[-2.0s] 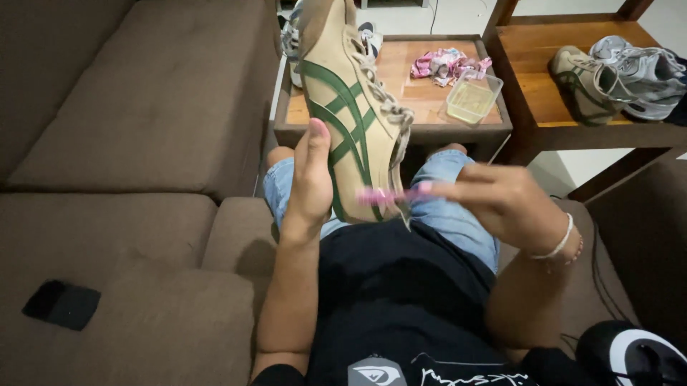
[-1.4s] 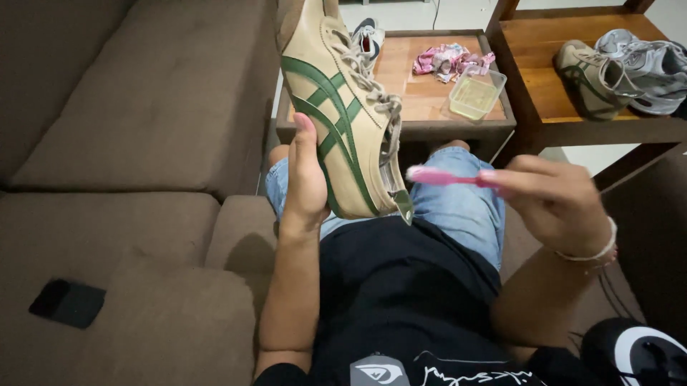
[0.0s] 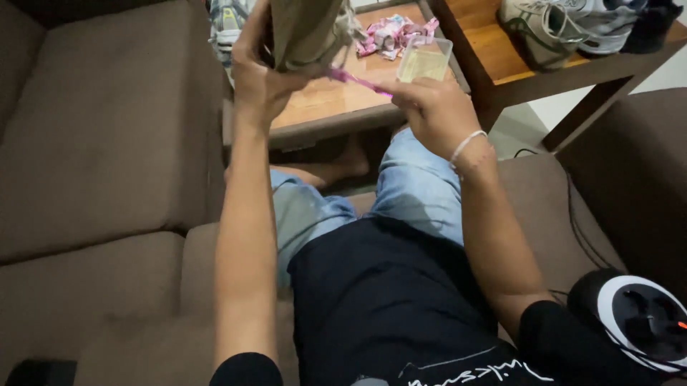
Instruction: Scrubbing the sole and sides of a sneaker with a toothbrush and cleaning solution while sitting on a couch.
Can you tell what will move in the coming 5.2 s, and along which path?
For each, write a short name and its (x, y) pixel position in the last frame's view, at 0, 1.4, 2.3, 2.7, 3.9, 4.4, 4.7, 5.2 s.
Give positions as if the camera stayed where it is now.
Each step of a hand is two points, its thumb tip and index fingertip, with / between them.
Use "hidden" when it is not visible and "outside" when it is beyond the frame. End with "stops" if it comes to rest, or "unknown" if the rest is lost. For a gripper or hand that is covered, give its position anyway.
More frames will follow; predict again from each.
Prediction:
beige sneaker with green stripes: (305, 30) (276, 59) (313, 117) (290, 107) (328, 151) (321, 144) (317, 145) (312, 142)
pink toothbrush: (367, 85) (466, 32) (343, 126) (347, 121) (380, 110) (367, 134) (365, 117) (354, 146)
left hand: (321, 63)/outside (242, 65)/(261, 44) (286, 125)/(302, 79) (255, 139)/(275, 58) (297, 172)/(324, 106) (303, 168)/(298, 106) (296, 166)/(298, 107) (291, 164)/(288, 106)
right hand: (406, 96)/(382, 83) (478, 54)/(466, 38) (392, 121)/(365, 111) (392, 115)/(371, 108) (415, 127)/(395, 116) (408, 130)/(385, 126) (405, 125)/(378, 119) (396, 135)/(371, 129)

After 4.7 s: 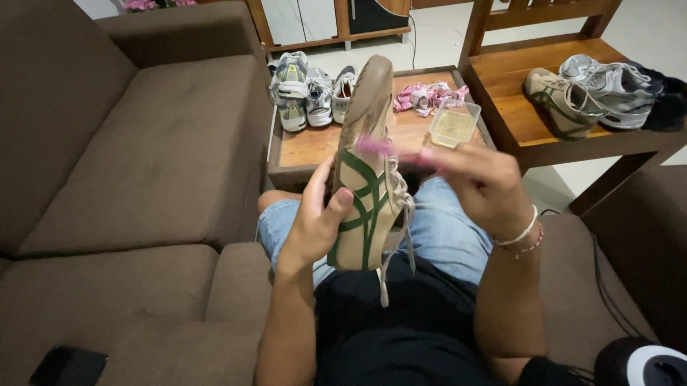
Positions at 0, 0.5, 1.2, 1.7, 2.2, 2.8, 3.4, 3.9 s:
pink toothbrush: (408, 153) (395, 177) (415, 139) (416, 127) (407, 154) (409, 138) (405, 149) (409, 134)
left hand: (351, 183)/(351, 141) (348, 181)/(343, 140) (352, 185)/(343, 137) (341, 189)/(349, 143) (329, 182)/(346, 143) (317, 181)/(351, 145) (363, 201)/(354, 149) (349, 191)/(345, 141)

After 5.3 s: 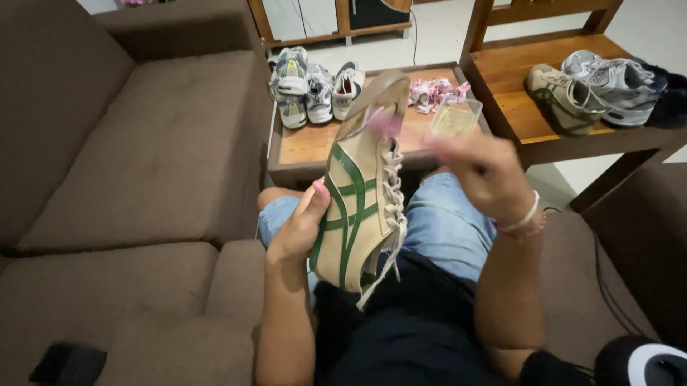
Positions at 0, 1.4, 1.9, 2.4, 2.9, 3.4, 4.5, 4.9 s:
beige sneaker with green stripes: (361, 186) (360, 175) (360, 176) (355, 165) (370, 179) (374, 183) (369, 180) (368, 179)
pink toothbrush: (416, 135) (397, 179) (406, 147) (406, 144) (430, 116) (419, 149) (443, 127) (424, 139)
left hand: (322, 179)/(364, 160) (335, 176)/(346, 141) (353, 178)/(344, 137) (368, 179)/(332, 127) (354, 188)/(356, 139) (351, 187)/(367, 141) (377, 198)/(354, 140) (369, 194)/(352, 142)
right hand: (441, 155)/(424, 145) (431, 167)/(411, 165) (438, 158)/(420, 151) (442, 158)/(423, 150) (448, 146)/(433, 130) (449, 157)/(429, 147) (474, 149)/(453, 138) (459, 151)/(442, 136)

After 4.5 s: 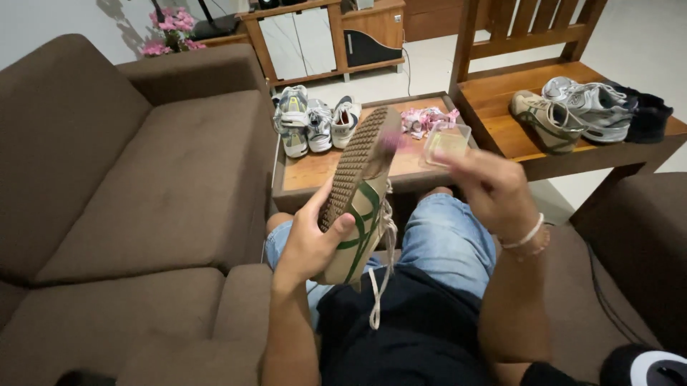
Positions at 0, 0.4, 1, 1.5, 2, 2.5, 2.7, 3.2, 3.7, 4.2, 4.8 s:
pink toothbrush: (423, 151) (408, 162) (405, 194) (395, 200) (409, 159) (404, 149) (403, 161) (396, 181) (393, 197) (396, 183) (398, 176)
left hand: (367, 213)/(347, 166) (360, 210)/(346, 168) (347, 200)/(357, 166) (342, 201)/(358, 168) (339, 203)/(357, 167) (342, 200)/(354, 167) (344, 197)/(346, 162) (343, 198)/(342, 162) (335, 200)/(352, 165) (340, 203)/(348, 165) (354, 208)/(345, 165)
right hand: (452, 168)/(432, 160) (440, 171)/(423, 158) (436, 189)/(417, 180) (420, 184)/(397, 179) (433, 177)/(416, 167) (427, 174)/(411, 162) (436, 178)/(415, 170) (428, 185)/(408, 178) (428, 188)/(409, 184) (430, 183)/(414, 177) (430, 176)/(411, 166)

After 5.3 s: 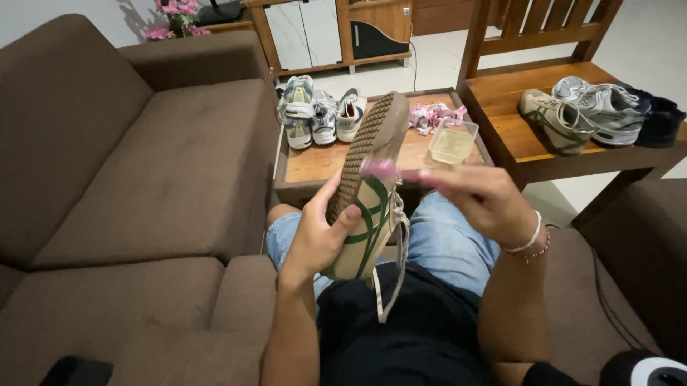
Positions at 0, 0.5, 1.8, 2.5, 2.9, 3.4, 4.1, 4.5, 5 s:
pink toothbrush: (409, 174) (428, 128) (438, 139) (402, 198) (421, 146) (415, 153) (401, 189) (418, 139) (404, 159)
left hand: (367, 204)/(352, 158) (366, 204)/(351, 159) (374, 203)/(364, 160) (345, 193)/(368, 160) (339, 197)/(368, 169) (339, 197)/(371, 171) (339, 196)/(370, 170) (337, 194)/(371, 171) (334, 193)/(364, 165)
right hand: (445, 177)/(425, 171) (451, 158)/(435, 143) (458, 166)/(442, 156) (436, 189)/(417, 183) (440, 173)/(423, 166) (436, 174)/(416, 168) (433, 178)/(412, 171) (436, 169)/(420, 159) (426, 177)/(408, 168)

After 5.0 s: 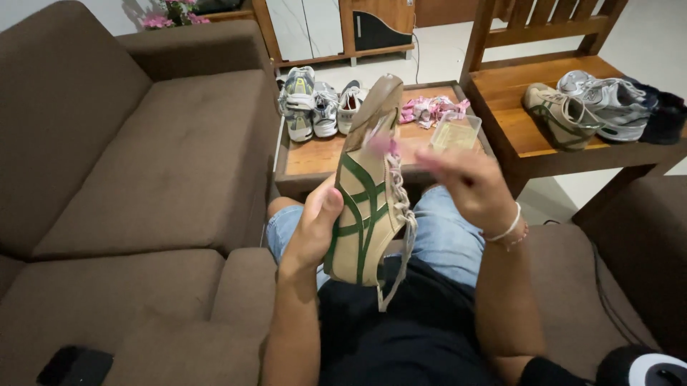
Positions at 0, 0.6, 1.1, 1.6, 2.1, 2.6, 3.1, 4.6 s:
pink toothbrush: (409, 152) (420, 130) (419, 136) (402, 164) (396, 185) (404, 170) (413, 147) (417, 134)
left hand: (338, 186)/(368, 158) (344, 185)/(365, 155) (340, 185)/(365, 156) (330, 183)/(365, 164) (333, 185)/(368, 169) (347, 181)/(353, 147) (347, 184)/(351, 145) (354, 185)/(346, 142)
right hand: (431, 170)/(413, 161) (442, 159)/(421, 145) (446, 160)/(424, 151) (433, 174)/(414, 166) (432, 181)/(415, 175) (441, 166)/(418, 157) (436, 161)/(417, 148) (441, 154)/(422, 141)

